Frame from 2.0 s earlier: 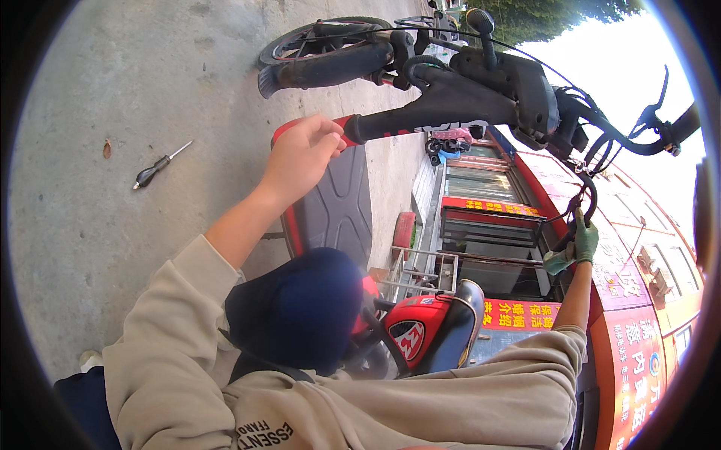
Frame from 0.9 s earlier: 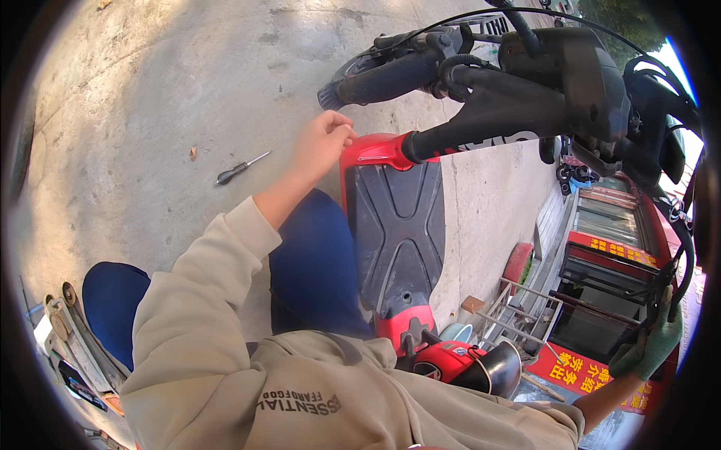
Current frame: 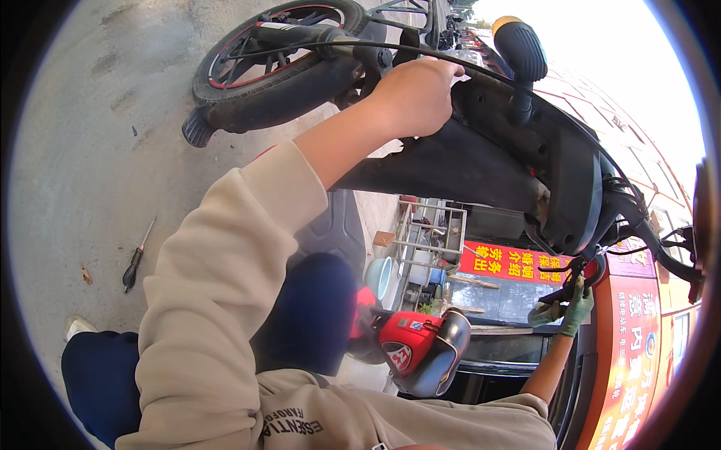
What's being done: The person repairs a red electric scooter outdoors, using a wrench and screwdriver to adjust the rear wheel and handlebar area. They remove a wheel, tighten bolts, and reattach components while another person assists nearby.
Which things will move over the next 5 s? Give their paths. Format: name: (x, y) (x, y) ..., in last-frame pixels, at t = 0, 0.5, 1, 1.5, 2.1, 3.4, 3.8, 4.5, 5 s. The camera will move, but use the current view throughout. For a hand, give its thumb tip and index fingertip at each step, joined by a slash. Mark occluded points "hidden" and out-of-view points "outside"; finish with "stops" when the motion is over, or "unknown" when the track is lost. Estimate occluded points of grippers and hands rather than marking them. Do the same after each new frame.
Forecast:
red and black electric scooter: (451, 166) (446, 174) (456, 180) (458, 181) (455, 184) (436, 174) (426, 168) stops
loose green work glove: (543, 314) (543, 316) (541, 323) (539, 326) (537, 329) (527, 317) stops
left hand: (445, 87)/(456, 75) (453, 105)/(458, 96) (448, 108)/(461, 96) (447, 104)/(461, 97) (448, 100)/(466, 94) (421, 115)/(428, 111) (429, 109)/(433, 104) (431, 107)/(428, 97) (430, 104)/(432, 97)

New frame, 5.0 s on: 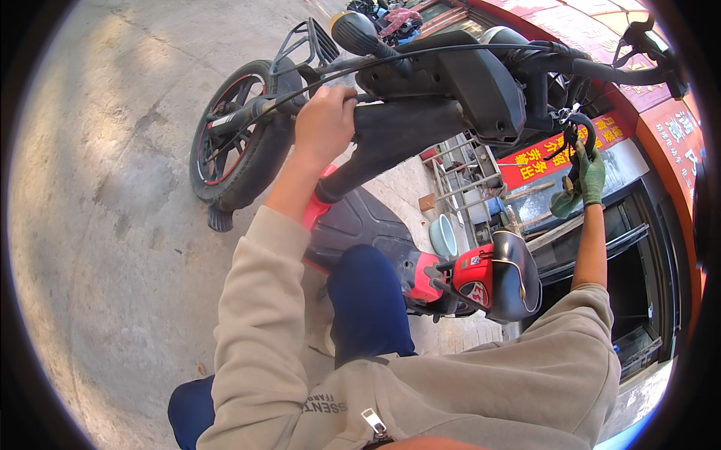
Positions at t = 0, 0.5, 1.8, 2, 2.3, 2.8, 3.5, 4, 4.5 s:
red and black electric scooter: (394, 135) (391, 133) (403, 154) stops
loose green work glove: (564, 202) (564, 206) (540, 225) (501, 235) (487, 230) (476, 235) (476, 240) (478, 238) (483, 238)
left hand: (351, 100)/(351, 93) (352, 100)/(355, 95) (329, 80)/(327, 82) (328, 80)/(328, 85) (309, 70)/(308, 78) (306, 69)/(305, 77) (377, 101)/(369, 109) (323, 73)/(318, 76) (341, 73)/(339, 86)
right hand: (579, 142)/(579, 147) (577, 146)/(577, 148) (546, 187)/(556, 182) (496, 203)/(500, 198) (481, 204)/(479, 199) (476, 219)/(470, 210) (479, 220)/(471, 215) (478, 217)/(472, 214) (480, 212)/(474, 211)

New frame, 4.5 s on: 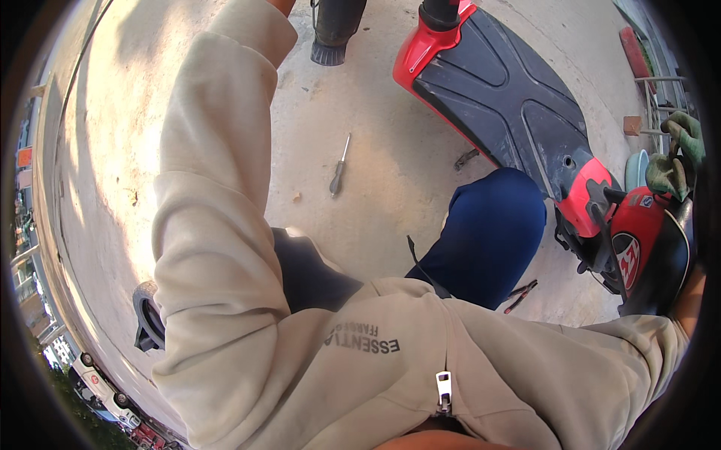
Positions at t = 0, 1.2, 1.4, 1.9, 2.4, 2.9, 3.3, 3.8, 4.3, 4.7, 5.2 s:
red and black electric scooter: (462, 51) (462, 51) (462, 51) (462, 51) outside outside outside outside outside outside outside
loose green work glove: (667, 174) (647, 175) (644, 183) hidden hidden hidden hidden hidden (668, 210) hidden hidden
right hand: (668, 122)/(662, 119) (649, 140)/(649, 142) (643, 145)/(639, 146) (633, 161)/(626, 157) (637, 171)/(627, 172) (648, 177)/(626, 170) (653, 170)/(633, 164) (646, 170)/(628, 175) (646, 109)/(624, 122) unknown

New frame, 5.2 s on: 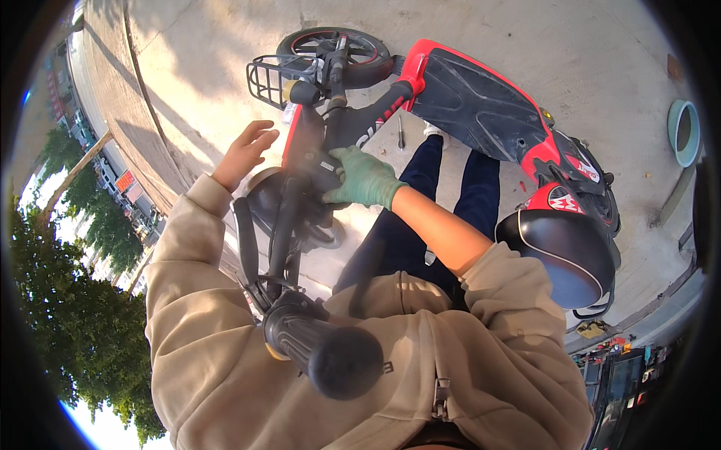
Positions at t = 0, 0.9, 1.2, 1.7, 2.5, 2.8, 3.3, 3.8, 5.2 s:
red and black electric scooter: (360, 126) (355, 124) (355, 121) (357, 120) (344, 147) (342, 148) (340, 146) (339, 146) (368, 150)
loose green work glove: hidden hidden hidden hidden (374, 103) (369, 103) (368, 99) (368, 100) (481, 219)
left hand: (272, 135)/(271, 128) (291, 181)/(291, 133) (293, 177)/(291, 122) (290, 174)/(290, 131) (290, 151)/(291, 143) (286, 155)/(291, 146) (283, 144)/(290, 143) (282, 137)/(291, 124) (227, 287)/(224, 268)
right hand: (330, 202)/(336, 155) (332, 218)/(332, 170) (329, 213)/(333, 170) (330, 189)/(334, 156) (320, 117)/(314, 120) (320, 119)/(300, 117) (322, 114)/(308, 113) (322, 112)/(309, 114) (499, 199)/(491, 190)

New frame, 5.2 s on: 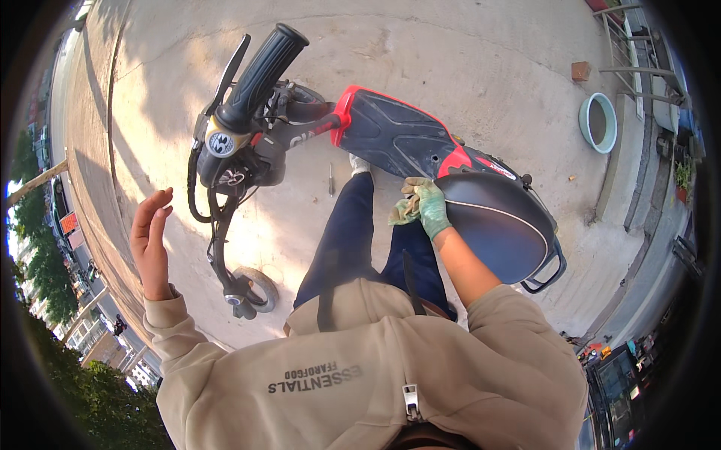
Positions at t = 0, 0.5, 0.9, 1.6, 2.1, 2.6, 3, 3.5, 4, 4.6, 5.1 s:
loose green work glove: (403, 210) (454, 263) (381, 286) hidden hidden hidden (220, 207) (170, 133) (175, 112) (246, 133) (238, 154)
left hand: (163, 209)/(166, 191) (255, 349)/(252, 337) (194, 410)/(201, 403) (116, 409)/(120, 411) (55, 323)/(59, 328) unknown
right hand: (416, 187)/(408, 181) (463, 238)/(458, 227) (385, 267)/(378, 259) (360, 282)/(355, 275) (288, 250)/(286, 241) (248, 257)/(251, 249) (229, 210)/(237, 204) (188, 142)/(191, 144) (194, 124)/(197, 129) (262, 151)/(251, 179) (236, 197)/(245, 195)

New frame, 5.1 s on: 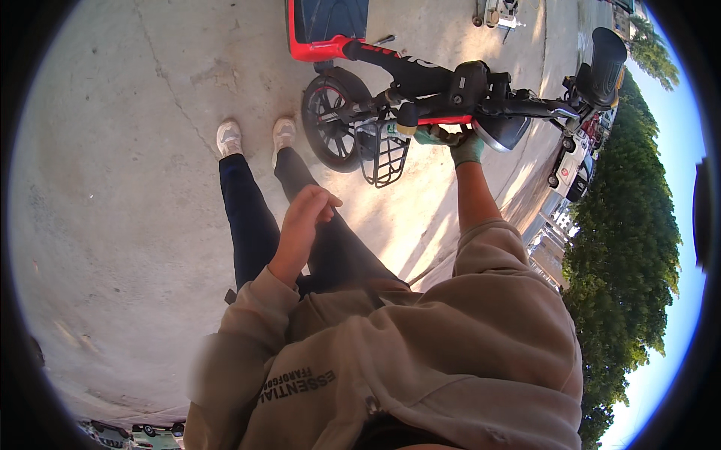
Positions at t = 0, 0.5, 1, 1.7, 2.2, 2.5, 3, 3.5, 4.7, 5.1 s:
red and black electric scooter: (419, 77) (420, 77) (425, 78) (418, 75) (422, 77) (420, 77) (424, 47) stops
loose green work glove: (429, 135) (429, 136) (451, 140) (430, 140) (428, 139) (417, 126) (403, 167) (391, 245) (485, 176) hidden
left hand: (321, 195)/(330, 201) (347, 194)/(355, 200) (340, 194)/(348, 197) (324, 182)/(334, 185) (327, 202)/(336, 207) (348, 216)/(356, 220) (384, 246)/(387, 248) (425, 243)/(424, 245) (538, 184)/(534, 184) (537, 170)/(535, 169)
right hand: (475, 119)/(466, 113) (481, 111)/(465, 97) (487, 109)/(472, 97) (484, 98)/(468, 88) (477, 105)/(464, 94) (467, 105)/(453, 102) (430, 139)/(421, 133) (405, 221)/(398, 218) (489, 169)/(484, 165) (500, 139)/(496, 135)

